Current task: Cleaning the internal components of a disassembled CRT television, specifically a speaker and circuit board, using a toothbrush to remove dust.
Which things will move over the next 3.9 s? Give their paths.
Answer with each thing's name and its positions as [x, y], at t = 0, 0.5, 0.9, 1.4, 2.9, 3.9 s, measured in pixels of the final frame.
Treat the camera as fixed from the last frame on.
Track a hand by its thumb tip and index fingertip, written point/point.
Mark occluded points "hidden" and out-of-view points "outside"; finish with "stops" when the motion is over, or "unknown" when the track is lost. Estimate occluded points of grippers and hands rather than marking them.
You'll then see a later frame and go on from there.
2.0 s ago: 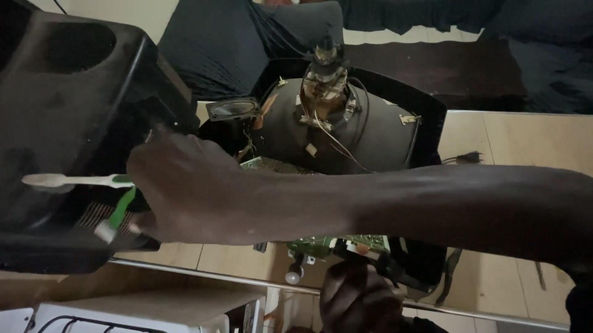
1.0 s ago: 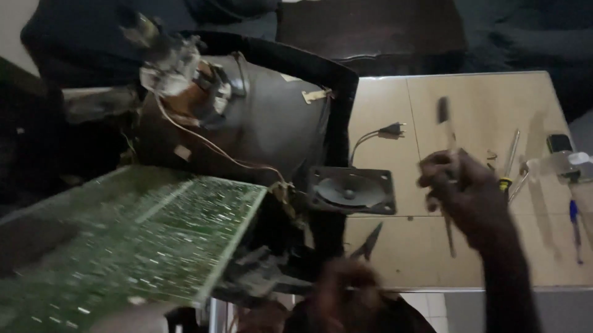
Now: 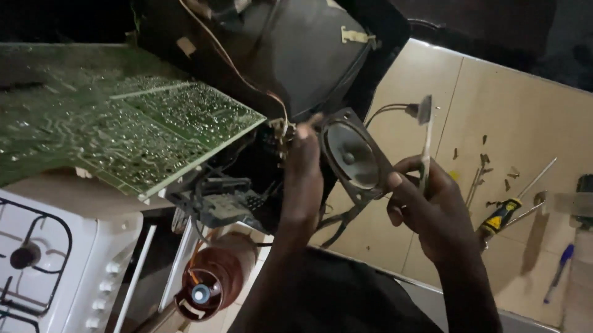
white and green toothbrush: [426, 153] [433, 153] [426, 93] [379, 69] [405, 133] [360, 135]
oval speaker in rectangular frame: [352, 157] [349, 157] [339, 142] [331, 135] [327, 135] [332, 142]
left hand: [304, 123]/[317, 107] [300, 123]/[329, 107] [279, 139]/[289, 112] [278, 141]/[287, 114] [311, 152]/[306, 122] [313, 152]/[308, 125]
right hand: [394, 178]/[392, 178] [388, 182]/[389, 176] [384, 123]/[380, 117] [357, 91]/[347, 86] [416, 136]/[415, 133] [354, 135]/[356, 123]

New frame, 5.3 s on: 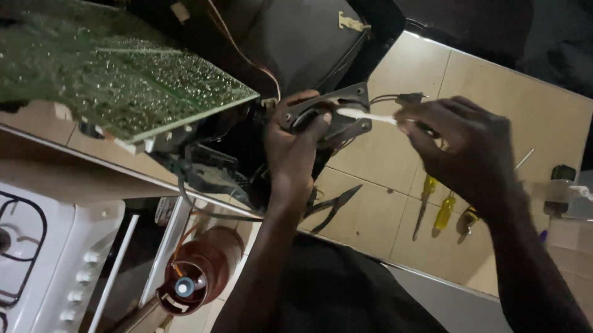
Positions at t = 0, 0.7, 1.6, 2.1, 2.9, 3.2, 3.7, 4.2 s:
white and green toothbrush: [386, 119] [388, 114] [404, 121] [368, 103] [341, 108] [332, 122] [340, 122] [384, 131]
left hand: [326, 120]/[314, 97] [324, 105]/[315, 88] [327, 111]/[322, 97] [314, 108]/[307, 96] [296, 104]/[306, 97] [296, 110]/[298, 103] [319, 110]/[305, 97] [320, 123]/[307, 103]
right hand: [408, 123]/[401, 119] [408, 108]/[392, 104] [422, 131]/[412, 125] [352, 122]/[354, 108] [339, 122]/[351, 142] [333, 125]/[337, 136] [343, 133]/[324, 130] [403, 142]/[390, 118]

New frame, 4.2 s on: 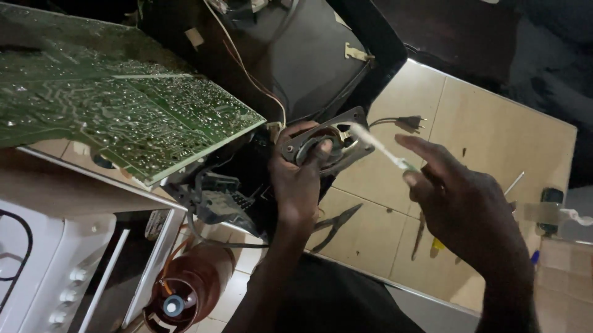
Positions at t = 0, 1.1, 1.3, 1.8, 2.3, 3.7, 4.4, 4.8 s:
white and green toothbrush: [392, 157] [389, 155] [394, 156] [388, 166] [386, 174] [428, 176] [435, 144] [395, 145]
oval speaker in rectangular frame: [326, 144] [337, 150] [338, 150] [338, 148] [334, 144] [339, 149] [323, 141] [321, 137]
left hand: [328, 146]/[315, 126] [334, 151]/[329, 135] [335, 151]/[329, 136] [335, 150]/[328, 134] [334, 149]/[326, 131] [334, 147]/[322, 128] [326, 138]/[310, 121] [321, 141]/[305, 121]
right hand: [412, 170]/[398, 144] [401, 147]/[387, 151] [408, 152]/[393, 158] [404, 170]/[390, 164] [404, 191]/[399, 182] [428, 192]/[421, 184] [434, 150]/[426, 150] [410, 151]/[409, 137]

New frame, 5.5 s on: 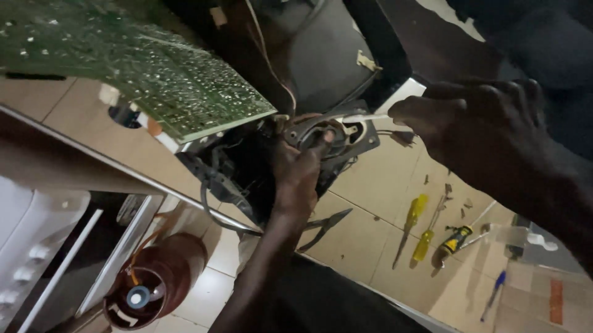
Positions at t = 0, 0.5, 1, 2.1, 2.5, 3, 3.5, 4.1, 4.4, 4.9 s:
white and green toothbrush: [385, 117] [358, 116] [378, 112] [399, 135] [399, 116] [400, 142] [405, 162] [412, 171] [407, 179] [400, 199]
oval speaker in rectangular frame: [331, 135] [329, 135] [328, 137] [333, 132] [338, 133] [336, 135] [345, 143] [357, 146] [361, 144] [366, 148]
left hand: [328, 133]/[301, 114] [330, 137]/[315, 112] [328, 135]/[309, 108] [332, 132]/[318, 101] [336, 136]/[323, 106] [340, 140]/[325, 106] [352, 140]/[340, 114] [358, 138]/[355, 119] [357, 145]/[357, 122] [366, 147]/[367, 121]
right hand: [405, 105]/[401, 122] [368, 107]/[356, 110] [389, 107]/[373, 106] [421, 121]/[417, 130] [415, 109]/[409, 127] [420, 142]/[401, 138] [426, 161]/[419, 168] [424, 171]/[412, 165] [420, 172]/[405, 180] [431, 195]/[414, 195]

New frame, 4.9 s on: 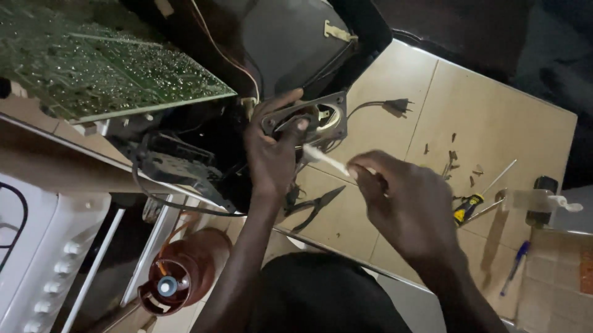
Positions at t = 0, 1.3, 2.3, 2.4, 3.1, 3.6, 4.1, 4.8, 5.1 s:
white and green toothbrush: [345, 169] [345, 107] [363, 145] [360, 139] [357, 130] [417, 105] [346, 111] [330, 95] [322, 106]
oval speaker in rectangular frame: [305, 121] [288, 115] [299, 116] [300, 114] [298, 114] [290, 112] stops
left hand: [304, 120]/[301, 94] [289, 117]/[283, 93] [298, 116]/[293, 95] [300, 118]/[297, 97] [297, 115]/[294, 92] [292, 113]/[284, 91] [287, 106]/[276, 89] [288, 112]/[280, 90] [288, 111]/[282, 87]
right hand: [372, 162]/[362, 165] [362, 97]/[349, 99] [373, 148]/[366, 141] [375, 152]/[369, 142] [374, 129]/[362, 130] [420, 120]/[413, 117] [355, 122]/[349, 115] [339, 108]/[331, 105] [346, 110]/[342, 107]

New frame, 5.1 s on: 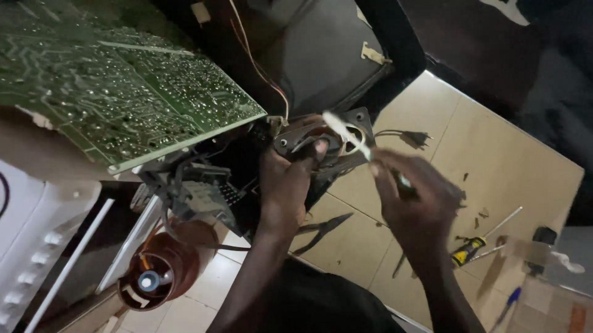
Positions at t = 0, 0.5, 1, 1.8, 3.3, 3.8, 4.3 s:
white and green toothbrush: [365, 151] [416, 135] [379, 123] [387, 117] [326, 141] [346, 130] [345, 134]
left hand: [323, 146]/[320, 119] [317, 143]/[312, 117] [313, 139]/[307, 122] [315, 143]/[311, 117] [330, 148]/[325, 122] [323, 150]/[322, 121] [320, 153]/[318, 129]
right hand: [392, 161]/[387, 156] [423, 146]/[425, 140] [398, 125]/[391, 118] [406, 110]/[398, 107] [362, 136]/[353, 130] [358, 139]/[352, 131] [357, 147]/[345, 141]

